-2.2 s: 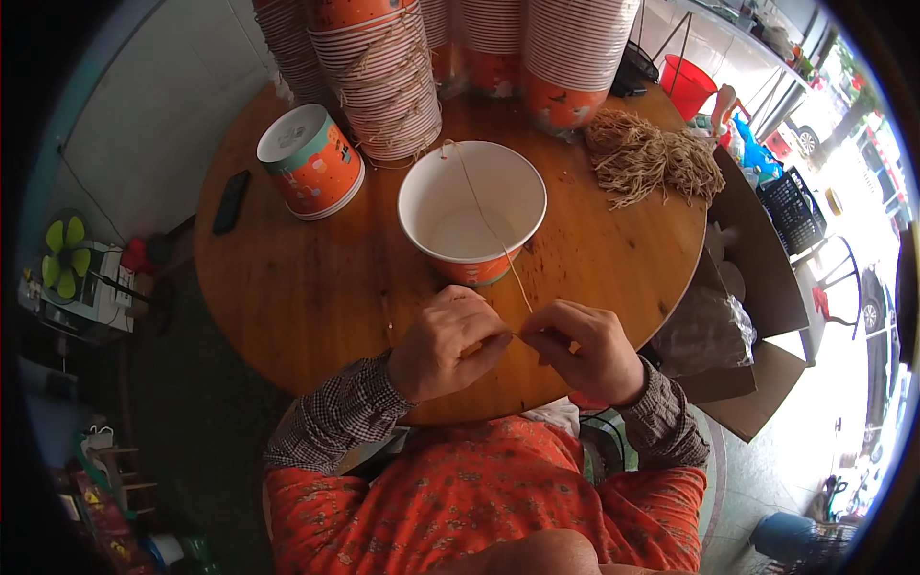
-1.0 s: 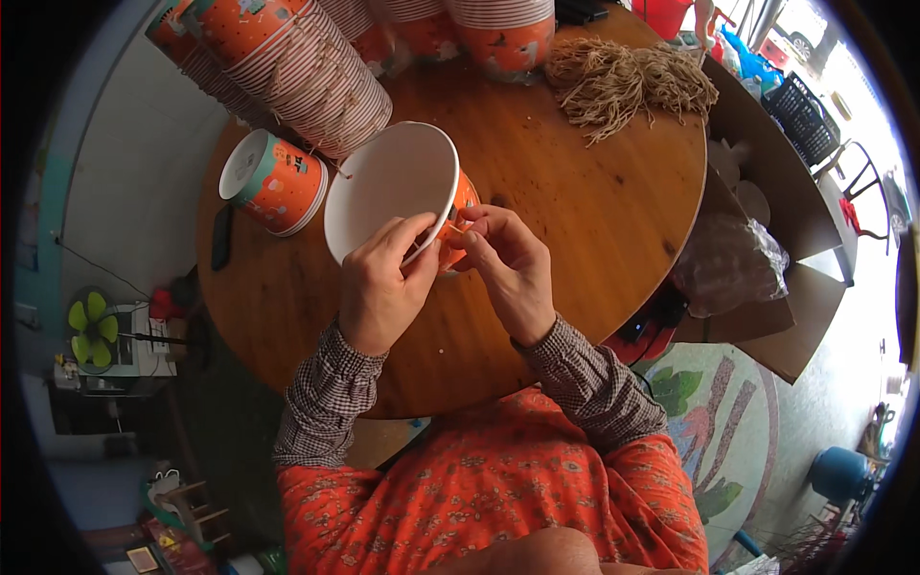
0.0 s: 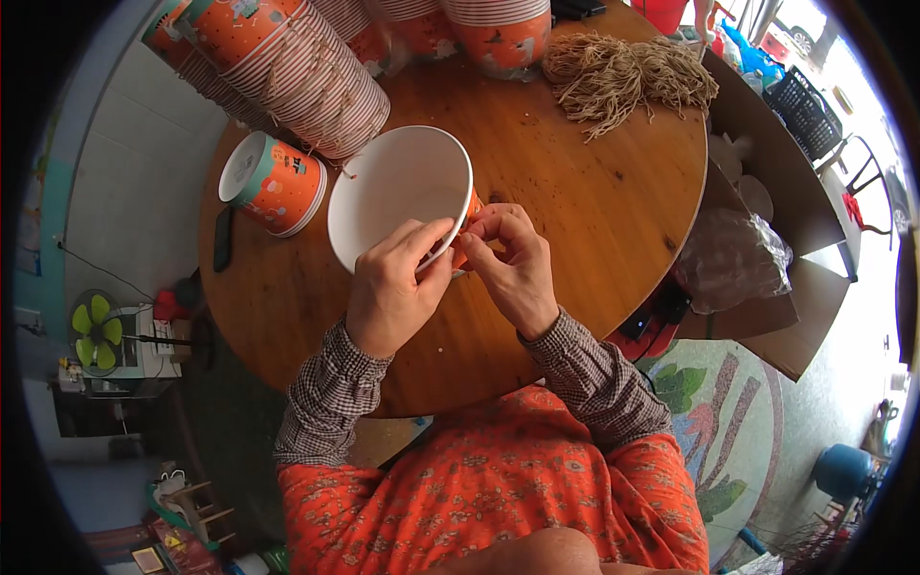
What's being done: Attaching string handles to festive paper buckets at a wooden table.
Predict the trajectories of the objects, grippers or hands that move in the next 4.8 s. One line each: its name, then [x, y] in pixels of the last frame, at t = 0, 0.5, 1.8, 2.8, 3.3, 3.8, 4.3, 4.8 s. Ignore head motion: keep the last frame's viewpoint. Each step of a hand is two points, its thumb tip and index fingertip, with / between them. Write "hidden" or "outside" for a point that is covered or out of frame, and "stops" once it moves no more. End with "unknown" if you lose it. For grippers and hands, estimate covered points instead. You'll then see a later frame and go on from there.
piece of tan twine: [463, 234] [464, 235] [478, 218] [464, 212] [473, 207] [468, 170] [459, 165] [467, 171]
left hand: [447, 250]/[449, 221] [449, 233]/[453, 225] [468, 239]/[475, 201] [455, 195]/[461, 202] [482, 219]/[488, 223] [482, 226]/[490, 237] [468, 195]/[483, 208] [484, 203]/[485, 219]
right hand: [465, 239]/[470, 238] [464, 240]/[472, 239] [484, 230]/[477, 218] [485, 216]/[477, 206] [487, 210]/[482, 193] [489, 150]/[468, 133] [495, 209]/[488, 186] [538, 188]/[539, 180]

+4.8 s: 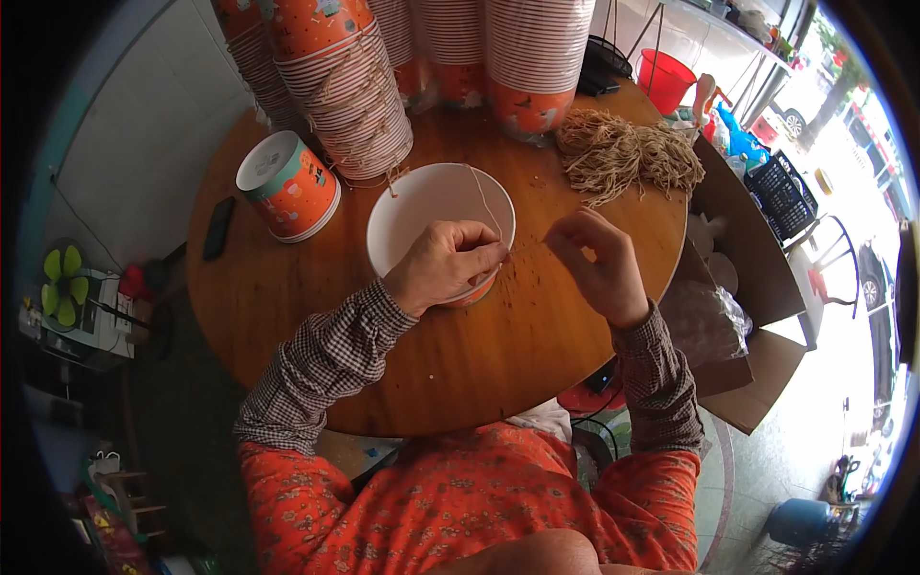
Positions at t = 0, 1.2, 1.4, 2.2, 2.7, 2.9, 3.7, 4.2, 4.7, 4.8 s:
orange paper bucket: [441, 233] [457, 238] [461, 240] [454, 241] [457, 246] [457, 246] [451, 244] stops
piece of tan twine: [493, 218] [510, 234] [509, 239] [488, 250] [476, 230] [474, 225] [467, 225] [464, 225] stops
left hand: [502, 249]/[499, 263] [500, 255]/[502, 254] [496, 265]/[497, 256] [490, 248]/[489, 238] [496, 269]/[490, 246] [495, 269]/[487, 244] [472, 268]/[472, 259] [472, 271]/[475, 260] stops
right hand: [551, 244]/[552, 238] [547, 248]/[553, 248] [529, 267]/[539, 261] [505, 257]/[503, 251] [497, 258]/[498, 254] [496, 259]/[496, 258] [493, 282]/[498, 273] [492, 285]/[495, 271] [499, 279]/[502, 267] [499, 279]/[500, 266]

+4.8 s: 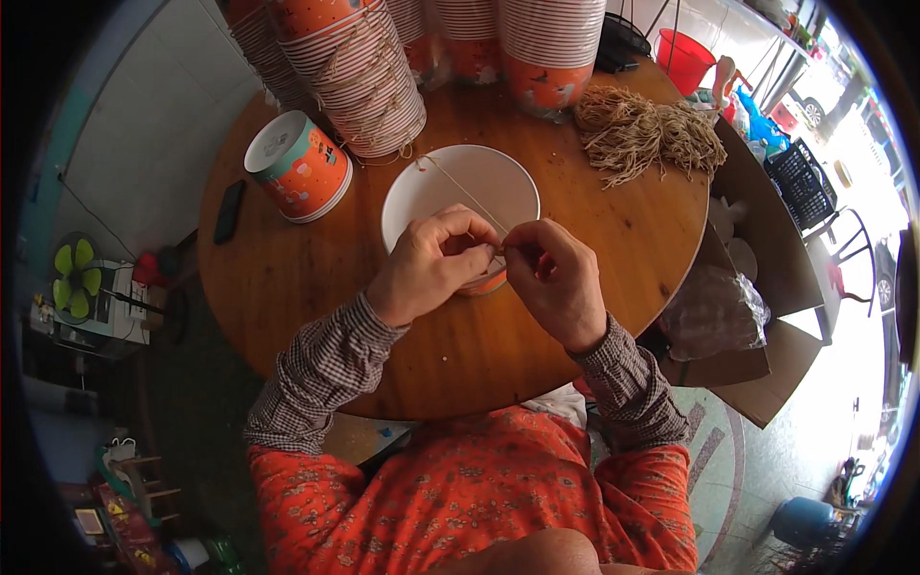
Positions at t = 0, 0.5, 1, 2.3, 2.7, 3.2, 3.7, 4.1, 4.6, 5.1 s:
orange paper bucket: [460, 218] [440, 225] [455, 222] [461, 219] [461, 219] [463, 221] [473, 222] [418, 171] outside outside
piece of tan twine: [473, 198] [453, 209] [458, 200] [473, 189] [503, 218] [520, 197] [507, 289] [426, 250] hidden hidden
left hand: [486, 249]/[494, 242] [485, 236]/[502, 238] [507, 234]/[516, 242] [512, 249]/[510, 237] [481, 266]/[472, 255] [481, 289]/[478, 284] [480, 291]/[488, 279] [409, 248]/[404, 235] [406, 258]/[406, 235] [408, 257]/[408, 238]
right hand: [515, 258]/[516, 245] [513, 248]/[515, 227] [523, 233]/[521, 229] [524, 233]/[529, 219] [528, 229]/[511, 195] [548, 198]/[533, 170] [556, 236]/[542, 217] [528, 208]/[508, 213] outside outside

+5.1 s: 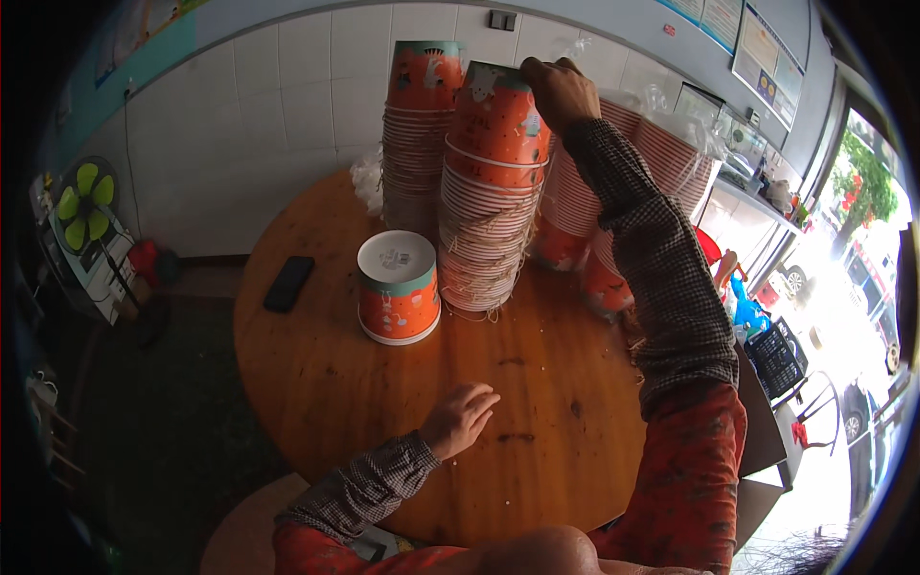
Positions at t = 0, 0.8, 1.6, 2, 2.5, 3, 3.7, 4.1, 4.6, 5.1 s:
orange paper bucket: [499, 119] [501, 152] stops
orange paper bucket: [398, 285] [396, 285] [383, 276] [387, 272] [445, 260] [485, 370] [464, 386] [476, 377] [500, 377] [534, 384]
piece of tan twine: hidden hidden hidden hidden hidden hidden hidden [641, 358] [592, 390] [581, 439]
left hand: [488, 411]/[497, 396] [385, 338]/[385, 327] [419, 358]/[390, 331] [423, 355]/[397, 336] [408, 356]/[393, 335] [434, 372]/[434, 357] [414, 372]/[423, 364] [423, 363]/[433, 362] [425, 363]/[428, 355] [530, 434]/[550, 426]
right hand: [533, 77]/[528, 74] [404, 282]/[404, 269] [377, 279]/[380, 276] [374, 255]/[381, 250] [532, 229]/[518, 228] [575, 366]/[572, 366] [654, 354]/[657, 351] [644, 358]/[646, 358] [604, 383]/[599, 374] [585, 437]/[585, 429]

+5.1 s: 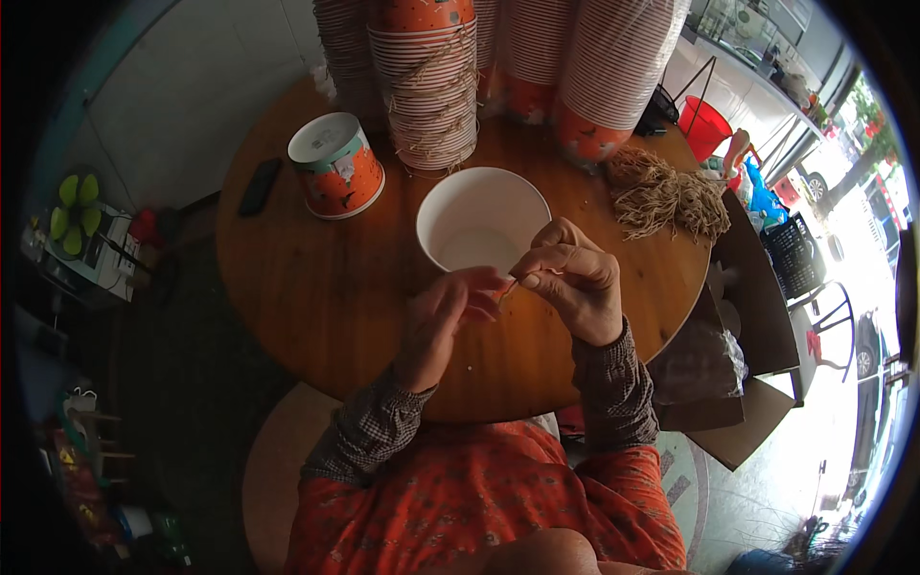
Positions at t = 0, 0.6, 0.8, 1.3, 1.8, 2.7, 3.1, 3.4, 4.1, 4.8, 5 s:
orange paper bucket: [483, 230] [483, 230] [483, 230] [483, 230] [483, 230] [483, 230] [483, 230] [483, 230] [483, 230] [467, 249] [451, 246]
piece of tan twine: [513, 282] [584, 307] [569, 300] [535, 339] [529, 332] [552, 311] [553, 313] [552, 315] [544, 313] [514, 298] [509, 293]
left hand: [457, 279]/[489, 272] [556, 318]/[552, 339] [552, 333]/[539, 341] [480, 316]/[491, 351] [498, 324]/[488, 329] [517, 315]/[522, 308] [521, 316]/[526, 310] [519, 321]/[520, 314] [452, 310]/[461, 270] [436, 261]/[430, 250] [445, 274]/[443, 256]
right hand: [519, 281]/[517, 270] [625, 287]/[626, 267] [572, 332]/[555, 322] [517, 344]/[519, 344] [509, 340]/[512, 335] [528, 326]/[532, 323] [531, 326]/[529, 329] [527, 329]/[528, 329] [511, 339]/[511, 339] [515, 299]/[517, 299] [501, 286]/[499, 286]

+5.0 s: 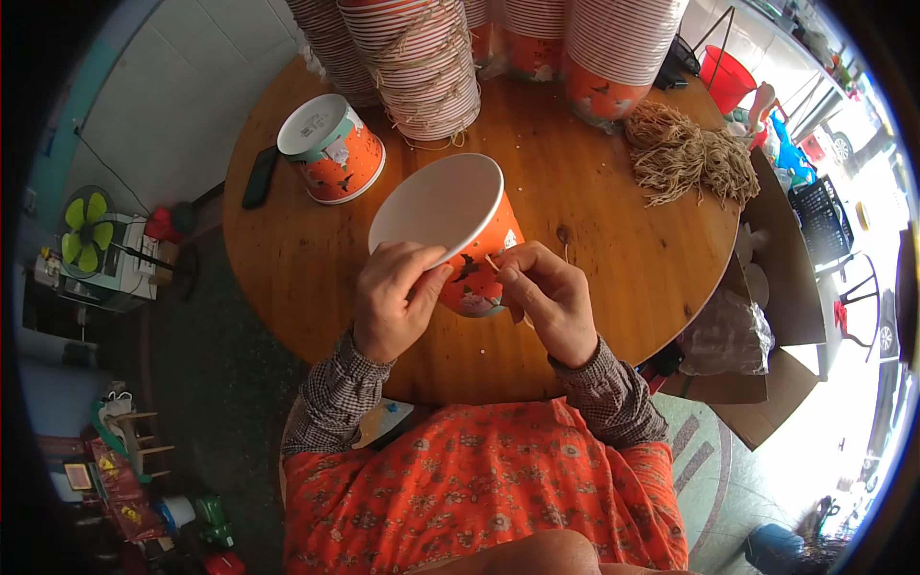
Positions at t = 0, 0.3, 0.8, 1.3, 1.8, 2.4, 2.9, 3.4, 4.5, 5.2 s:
orange paper bucket: [448, 234] [439, 227] [437, 234] [427, 246] [427, 245] [437, 242] [447, 240] [456, 242] [464, 245] [463, 244]
piece of tan twine: [515, 282] [511, 280] [513, 282] [513, 279] [520, 303] [520, 282] [537, 275] [551, 279] [549, 273] [545, 274]
left hand: [444, 265]/[439, 248] [453, 277]/[452, 263] [461, 285]/[463, 271] [486, 266]/[486, 254] [481, 264]/[484, 254] [494, 251]/[501, 229] [509, 240]/[509, 243] [533, 271]/[535, 269] [532, 247]/[531, 250] [532, 249]/[536, 256]
right hand: [505, 275]/[503, 274] [500, 270]/[498, 275] [498, 267]/[494, 274] [498, 269]/[496, 274] [504, 265]/[504, 269] [513, 251]/[514, 248] [548, 277]/[553, 254] [553, 252]/[556, 242] [578, 258]/[579, 251] [546, 251]/[547, 239]

